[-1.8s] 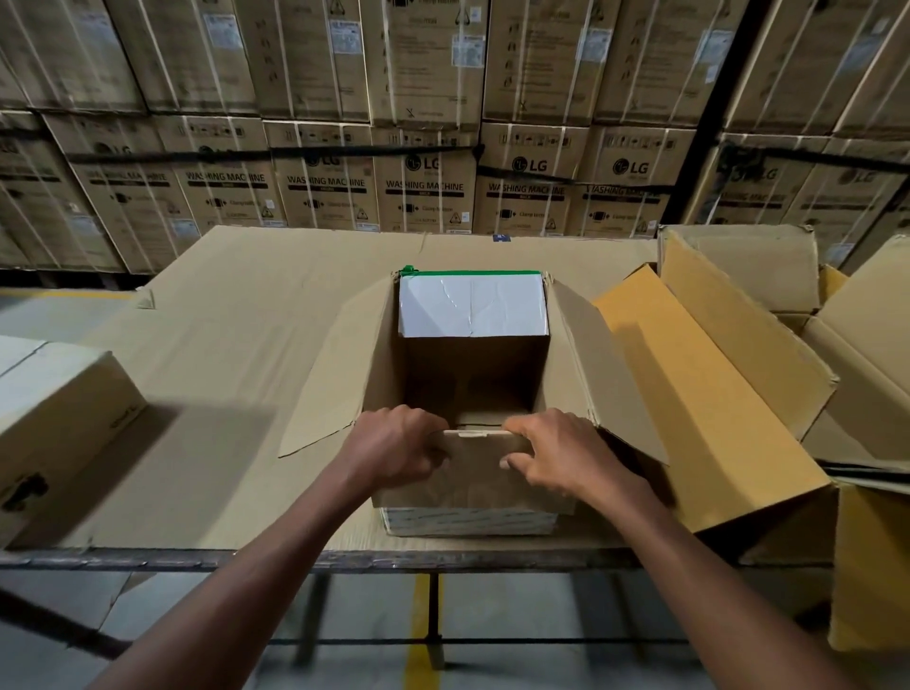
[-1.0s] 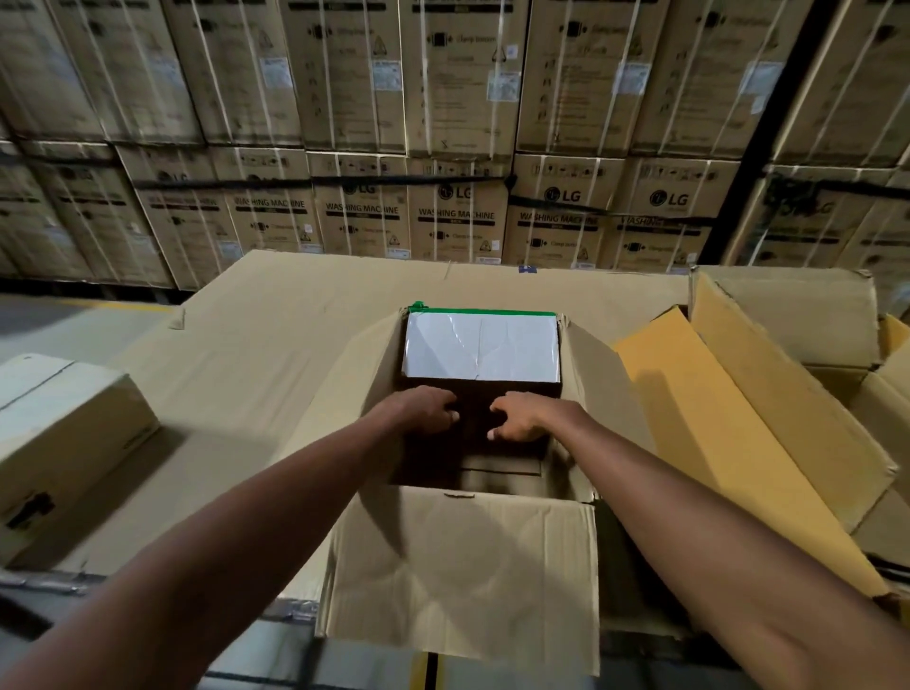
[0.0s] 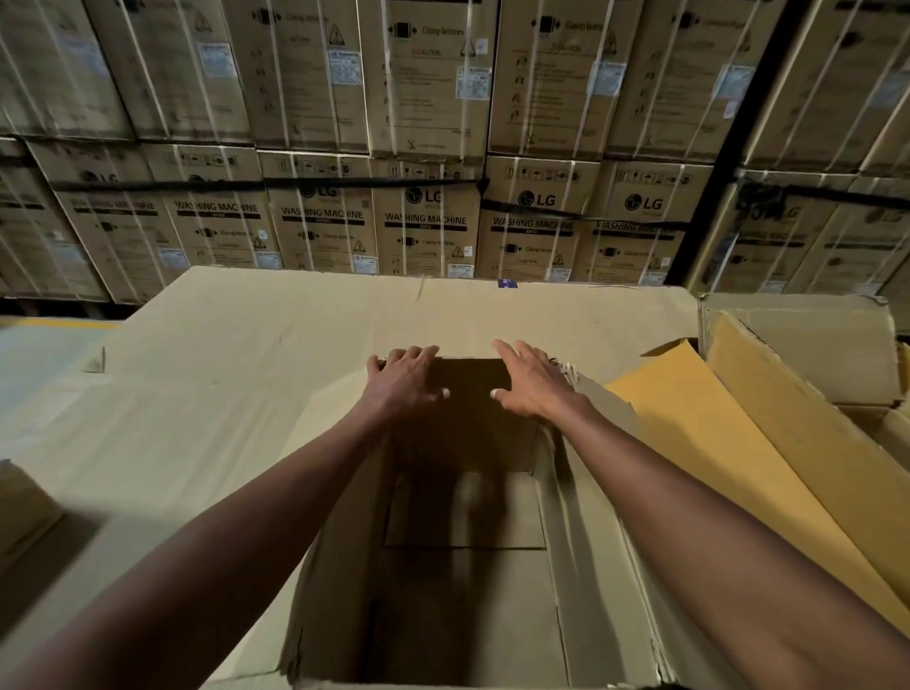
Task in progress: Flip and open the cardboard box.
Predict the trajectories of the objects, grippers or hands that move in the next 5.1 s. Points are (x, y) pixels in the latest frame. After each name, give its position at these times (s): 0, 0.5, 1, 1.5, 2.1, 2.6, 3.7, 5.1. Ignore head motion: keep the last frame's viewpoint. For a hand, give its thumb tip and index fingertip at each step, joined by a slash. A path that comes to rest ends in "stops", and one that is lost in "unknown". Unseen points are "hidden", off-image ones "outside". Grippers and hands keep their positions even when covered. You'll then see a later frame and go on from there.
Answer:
larger cardboard box with dented flap: (469, 534) (471, 541) (476, 565) (476, 565) (467, 586) (467, 551) (474, 567) (566, 438)
left hand: (449, 391)/(436, 347) (459, 400)/(449, 358) (440, 497)/(452, 487) (293, 540)/(316, 530) (262, 528)/(285, 524) (261, 534)/(272, 525) (345, 441)/(336, 456) unknown
right hand: (495, 396)/(498, 342) (495, 403)/(501, 356) (524, 507)/(506, 495) (658, 543)/(637, 515) (729, 472)/(697, 439) (603, 456)/(585, 427) (595, 447)/(596, 449) outside

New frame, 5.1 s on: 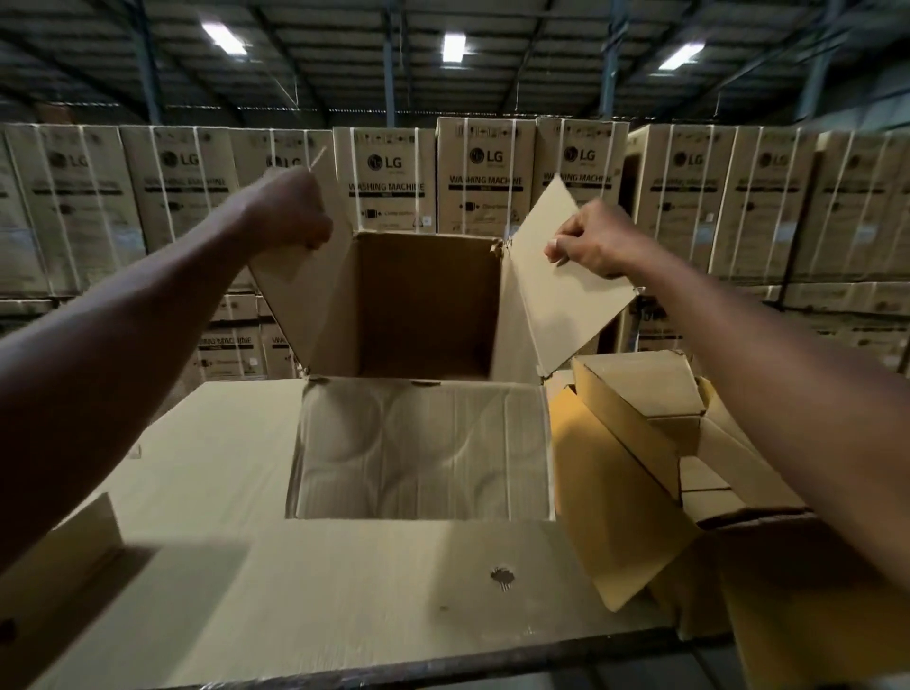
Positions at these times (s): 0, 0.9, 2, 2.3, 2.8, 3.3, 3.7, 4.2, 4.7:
larger cardboard box with dented flap: (429, 341) (802, 255) (784, 370) (763, 401) (754, 425) stops
left hand: (325, 232)/(315, 232) (668, 135)/(645, 153) (688, 295)/(678, 298) (669, 332)/(661, 334) (656, 361)/(653, 367) (648, 370)/(642, 379) (628, 383)/(626, 391) (665, 377)/(663, 383) (658, 458)/(656, 458)
right hand: (549, 245)/(550, 251) outside/(908, 169) (832, 293)/(830, 301) (803, 327)/(804, 333) (798, 357)/(800, 365) (824, 368)/(822, 373) (840, 386)/(837, 394) (842, 375)/(835, 386) (807, 401)/(785, 399)

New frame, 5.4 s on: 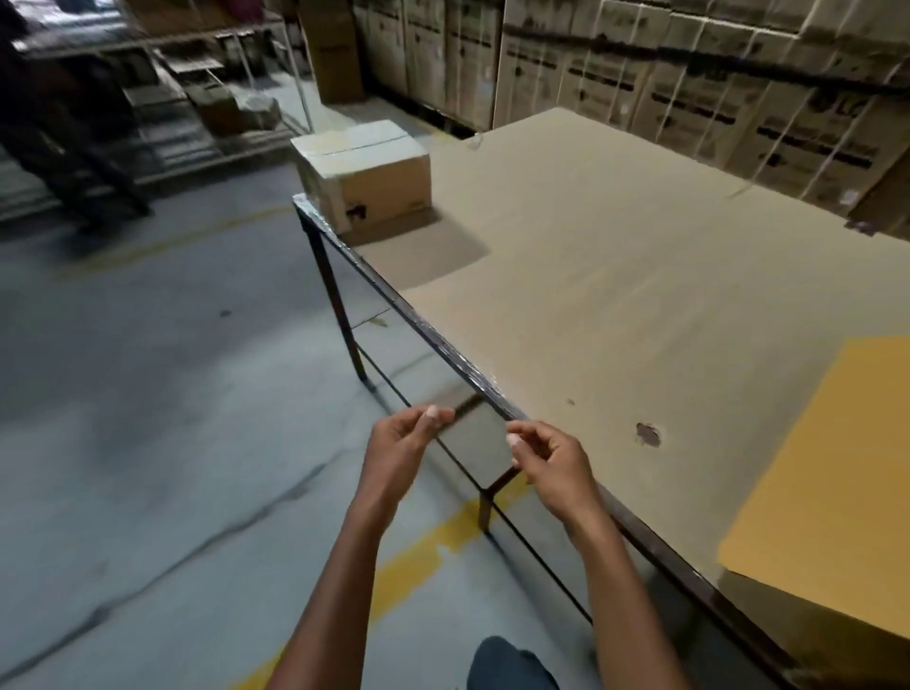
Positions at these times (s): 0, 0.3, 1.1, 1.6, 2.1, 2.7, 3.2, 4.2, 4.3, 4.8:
small PICO cardboard box: (364, 174) (364, 174) (364, 174) (364, 174) (364, 173) (384, 183) (398, 185) (426, 214) (431, 221) (412, 205)
left hand: (437, 411)/(454, 416) (378, 343)/(393, 348) (288, 203)/(297, 203) (298, 162)/(304, 158) (295, 145)/(307, 167) (302, 153)/(323, 172) (319, 148)/(342, 158) (357, 195)/(375, 173) (362, 203)/(380, 186) (360, 179)/(380, 173)
right hand: (509, 436)/(504, 428) (442, 351)/(436, 347) (344, 224)/(341, 221) (335, 175)/(351, 167) (307, 171)/(343, 155) (339, 197)/(364, 180) (346, 177)/(374, 174) (412, 253)/(409, 253) (412, 267)/(410, 263) (364, 180)/(363, 175)

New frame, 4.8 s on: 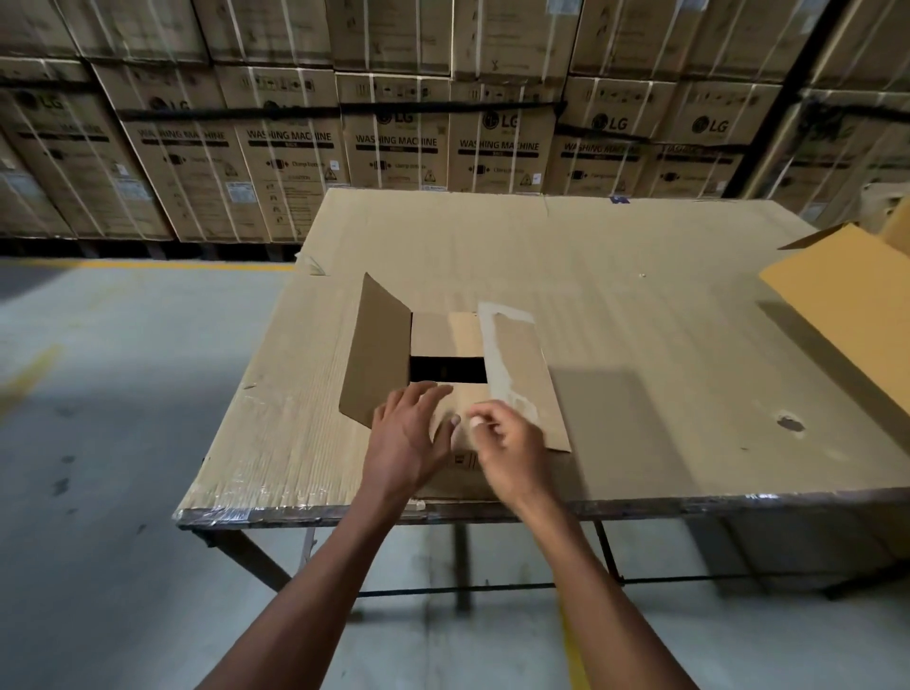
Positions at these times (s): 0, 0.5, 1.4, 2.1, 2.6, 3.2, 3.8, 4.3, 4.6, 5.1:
small PICO cardboard box: (462, 394) (474, 397) (481, 399) (483, 401) (480, 406) (480, 404) (478, 407) (475, 394) stops
left hand: (450, 420)/(445, 391) (418, 413)/(394, 380) (431, 427)/(399, 397) (407, 384)/(422, 417) (454, 473)/(455, 451) (459, 485)/(462, 455) (469, 395)/(459, 374) (462, 320)/(457, 281) (455, 334)/(451, 299) (454, 340)/(448, 305)
right hand: (479, 420)/(466, 413) (524, 405)/(533, 374) (554, 410)/(559, 397) (572, 392)/(555, 410) (502, 480)/(498, 453) (497, 483)/(491, 448) (476, 398)/(484, 366) (484, 333)/(492, 287) (477, 340)/(481, 297) (480, 346)/(485, 304)

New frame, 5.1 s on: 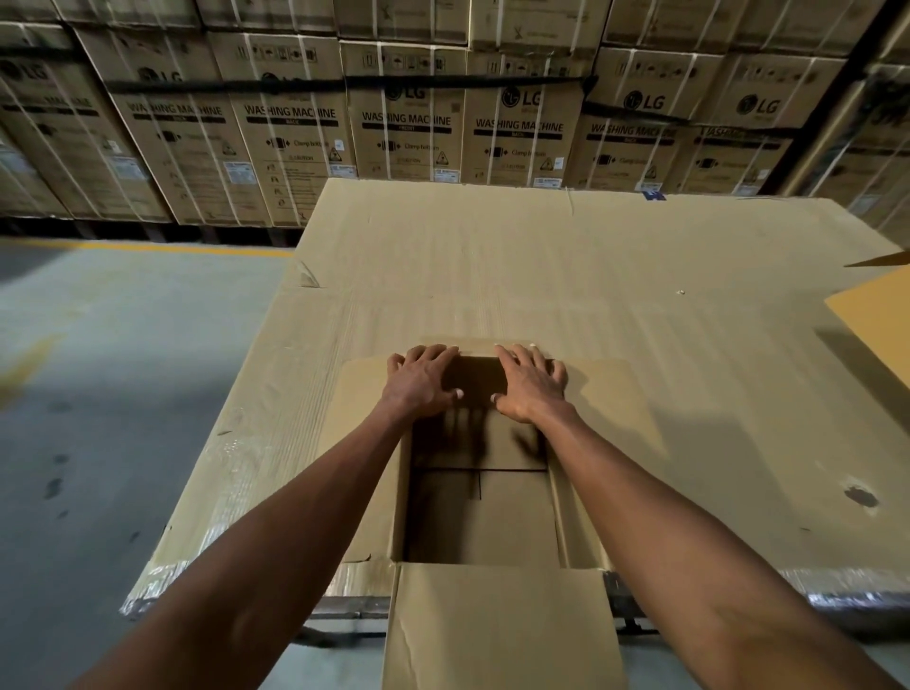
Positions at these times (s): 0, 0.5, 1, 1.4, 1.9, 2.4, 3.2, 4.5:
small PICO cardboard box: (483, 467) (489, 476) (491, 482) (491, 481) (569, 497) outside hidden outside
left hand: (462, 392)/(456, 346) (401, 432)/(409, 415) (352, 437)/(366, 435) (400, 441)/(397, 440) (478, 414)/(456, 439) (831, 513)/(809, 503) unknown
right hand: (493, 398)/(500, 344) (576, 443)/(587, 390) (634, 461)/(627, 423) (611, 437)/(594, 427) (722, 485)/(701, 470) outside unknown

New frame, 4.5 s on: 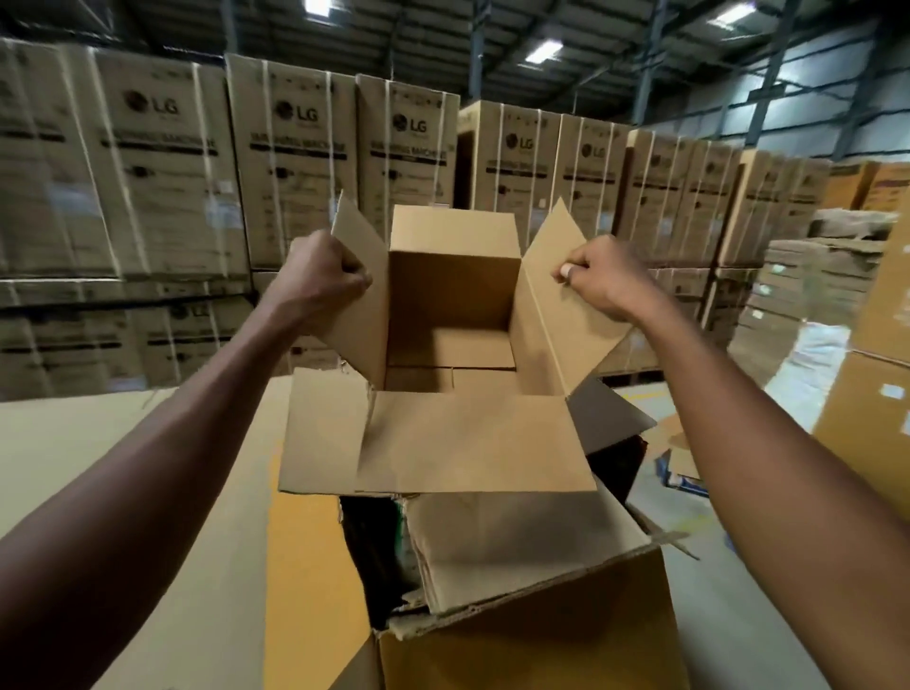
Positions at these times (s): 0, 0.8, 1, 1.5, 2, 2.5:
small PICO cardboard box: (462, 339) (486, 358) (478, 386) (464, 434) (460, 441) (455, 445)
left hand: (367, 272)/(361, 278) (406, 306)/(396, 308) (400, 345)/(403, 353) (396, 417)/(401, 424) (410, 444)/(410, 442) (412, 452)/(412, 449)
right hand: (563, 267)/(555, 276) (558, 293)/(551, 303) (540, 321)/(535, 331) (515, 394)/(521, 404) (513, 425)/(520, 426) (499, 436)/(498, 435)

